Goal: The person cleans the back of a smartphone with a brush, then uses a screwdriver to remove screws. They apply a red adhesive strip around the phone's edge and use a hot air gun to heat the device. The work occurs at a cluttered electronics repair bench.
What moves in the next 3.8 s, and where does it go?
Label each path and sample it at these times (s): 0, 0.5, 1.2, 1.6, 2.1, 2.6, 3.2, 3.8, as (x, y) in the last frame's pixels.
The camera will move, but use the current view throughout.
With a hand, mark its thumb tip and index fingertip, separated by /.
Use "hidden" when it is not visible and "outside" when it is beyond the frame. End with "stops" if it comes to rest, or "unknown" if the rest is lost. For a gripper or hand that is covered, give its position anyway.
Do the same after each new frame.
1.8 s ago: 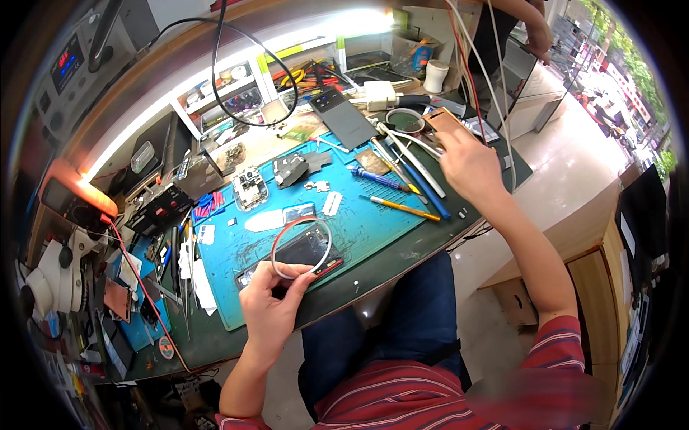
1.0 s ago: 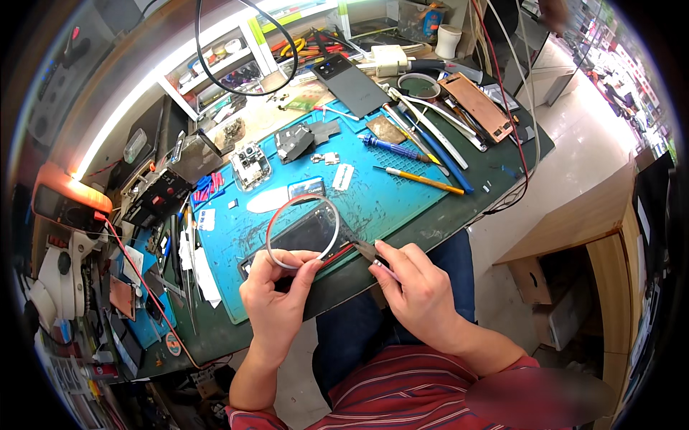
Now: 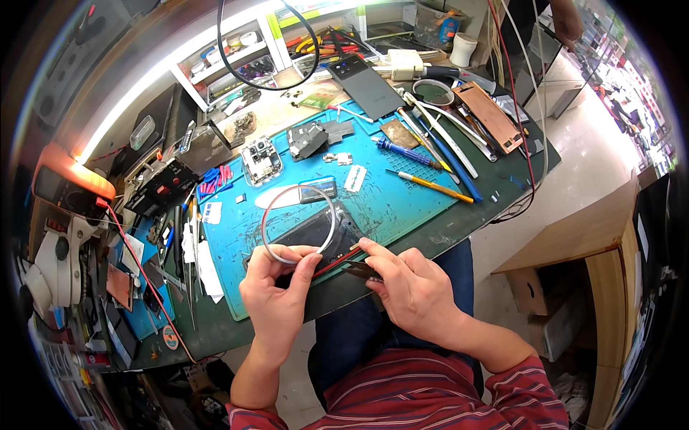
red adhesive tape roll: (298, 224) (310, 226) (380, 279) (381, 285) (380, 296) (351, 295) (313, 247) (310, 252)
pink-handled thread snips: (364, 271) (409, 233) (466, 179) stops
left hand: (310, 257)/(297, 257) (310, 252)/(299, 249) (365, 299)/(351, 254) (363, 306)/(350, 271) (361, 309)/(355, 283) (317, 320)/(313, 306) (273, 303)/(253, 265) (260, 295)/(247, 275)
right hand: (376, 281)/(375, 258) (403, 247)/(409, 217) (402, 256)/(392, 236) (399, 274)/(388, 228) (371, 291)/(364, 276) (340, 305)/(335, 295) (292, 244)/(295, 239) (289, 250)/(291, 242)

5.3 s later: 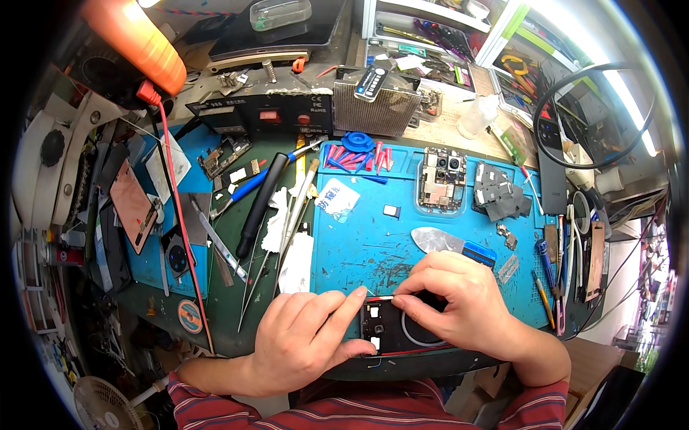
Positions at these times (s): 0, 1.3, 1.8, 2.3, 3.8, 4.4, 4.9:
red adhesive tape roll: (426, 320) (434, 320) (435, 320) (435, 320) (449, 324) (448, 325) (482, 320)
left hand: (369, 346)/(360, 293) (371, 354)/(362, 296) (371, 359)/(374, 296) (374, 357)/(369, 292) (371, 355)/(375, 302) (371, 354)/(365, 301) (388, 359)/(393, 301)
right hand: (401, 301)/(405, 294) (408, 301)/(413, 295) (410, 302)/(413, 295) (409, 303)/(415, 295) (427, 329)/(425, 297) (426, 327)/(423, 297) (459, 322)/(459, 293)

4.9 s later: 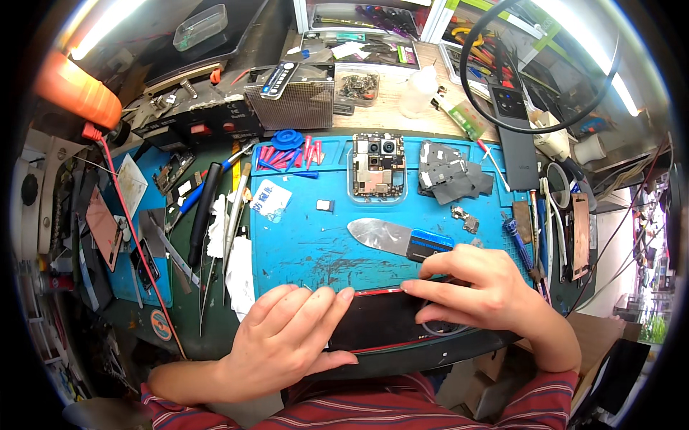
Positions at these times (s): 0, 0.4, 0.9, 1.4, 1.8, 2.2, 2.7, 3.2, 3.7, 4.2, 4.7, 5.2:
red adhesive tape roll: (444, 314) (454, 317) (456, 317) (453, 318) (457, 315) (476, 304) (476, 304) (477, 304) (472, 302) (468, 300) stops
left hand: (350, 357)/(344, 298) (348, 357)/(347, 301) (344, 357)/(345, 300) (341, 355)/(354, 298) (370, 361)/(392, 290) (378, 351)/(404, 289) (374, 352)/(412, 287) (377, 353)/(418, 285) (417, 290)/(417, 282) (416, 282)/(422, 274) outside (398, 335)/(428, 296)
right hand: (420, 317)/(414, 286) (428, 322)/(417, 286) (429, 322)/(417, 284) (425, 321)/(416, 286) (423, 317)/(418, 276) (453, 314)/(446, 281) (454, 314)/(445, 281) (453, 316)/(445, 281) (451, 302)/(445, 282) (448, 300)/(441, 280) (448, 297)/(440, 278) (447, 293)/(438, 275)

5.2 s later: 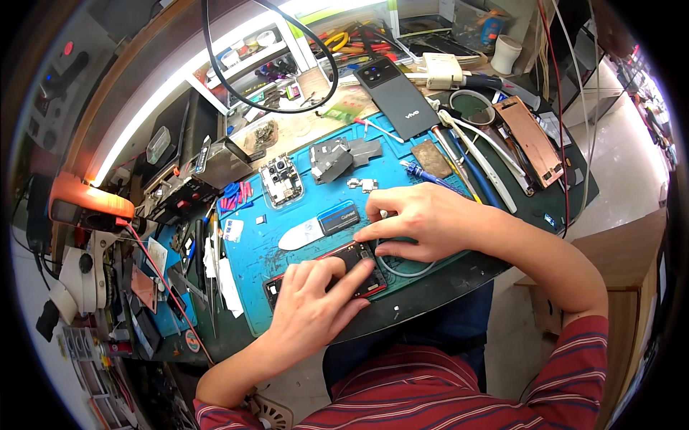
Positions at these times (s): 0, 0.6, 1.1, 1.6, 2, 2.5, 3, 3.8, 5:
red adhesive tape roll: (407, 248) (411, 239) (374, 226) (338, 214) (333, 212) (334, 211) (335, 210) (298, 192) (382, 261)
pink-handled thread snips: (504, 213) (504, 213) (504, 213) (485, 213) (497, 193) (383, 251) (380, 243) (380, 249) (494, 200)
left hand: (360, 305)/(362, 260) (367, 296)/(358, 242) (334, 258)/(332, 230) (323, 239)/(321, 233) (322, 238)/(321, 233) (326, 240)/(323, 237) (326, 240)/(324, 237) (300, 224)/(297, 223) (345, 272)/(356, 246)
right hand: (383, 253)/(361, 240) (387, 233)/(373, 219) (357, 248)/(342, 234) (498, 211)/(496, 192) (505, 212)/(500, 191) (385, 270)/(391, 241) (381, 262)/(387, 235) (396, 250)/(360, 226) (436, 249)/(433, 217)

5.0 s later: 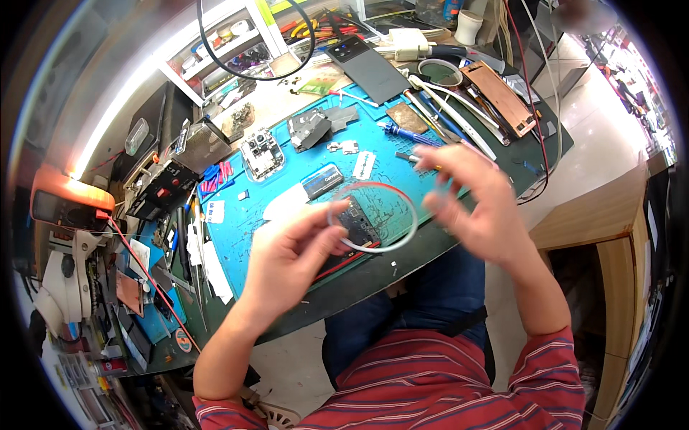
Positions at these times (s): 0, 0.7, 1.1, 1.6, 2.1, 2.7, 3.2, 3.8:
red adhesive tape roll: (372, 217) (452, 184) (448, 177) (467, 184) (445, 324) (415, 329) (419, 246) hidden
left hand: (336, 233)/(344, 205) (359, 264)/(345, 199) (360, 262)/(341, 198) (358, 271)/(321, 207) (364, 317)/(371, 298) (401, 320)/(405, 301) (428, 320)/(430, 317) (490, 307)/(491, 271)
right hand: (426, 192)/(418, 163) (471, 172)/(453, 174) (476, 173)/(451, 178) (485, 198)/(472, 175) (423, 301)/(412, 298) (420, 323)/(413, 312) (433, 221)/(423, 227) (453, 302)/(461, 252)

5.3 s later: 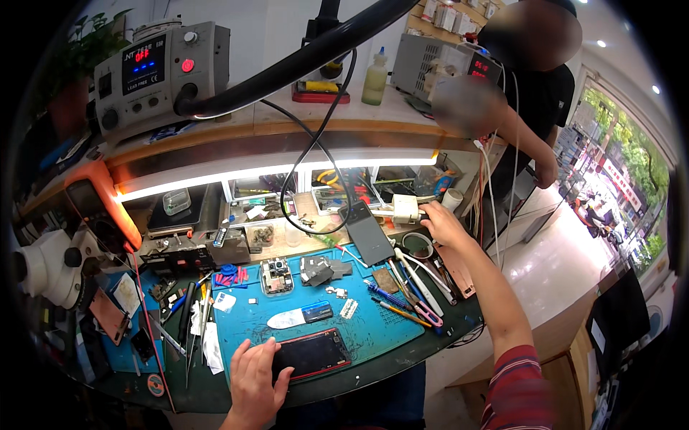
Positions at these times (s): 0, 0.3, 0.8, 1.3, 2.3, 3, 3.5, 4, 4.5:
cream glue dispenser gun: (405, 209) (417, 197) (429, 243) (437, 350) outside (489, 383) (494, 324) (496, 321) (540, 348)
left hand: (288, 371)/(271, 341) (288, 369)/(270, 338) (283, 365)/(267, 341) outside/(322, 401) outside outside/(419, 407) (245, 390)/(248, 379) (276, 401)/(281, 395) (358, 346)/(371, 338)
right hand: (422, 224)/(420, 208) (430, 214)/(432, 200) (450, 245)/(447, 233) (429, 312)/(437, 303) (414, 425)/(413, 418) (456, 386)/(470, 341) (489, 324)/(484, 287) (486, 325)/(486, 287) (509, 355)/(524, 316)

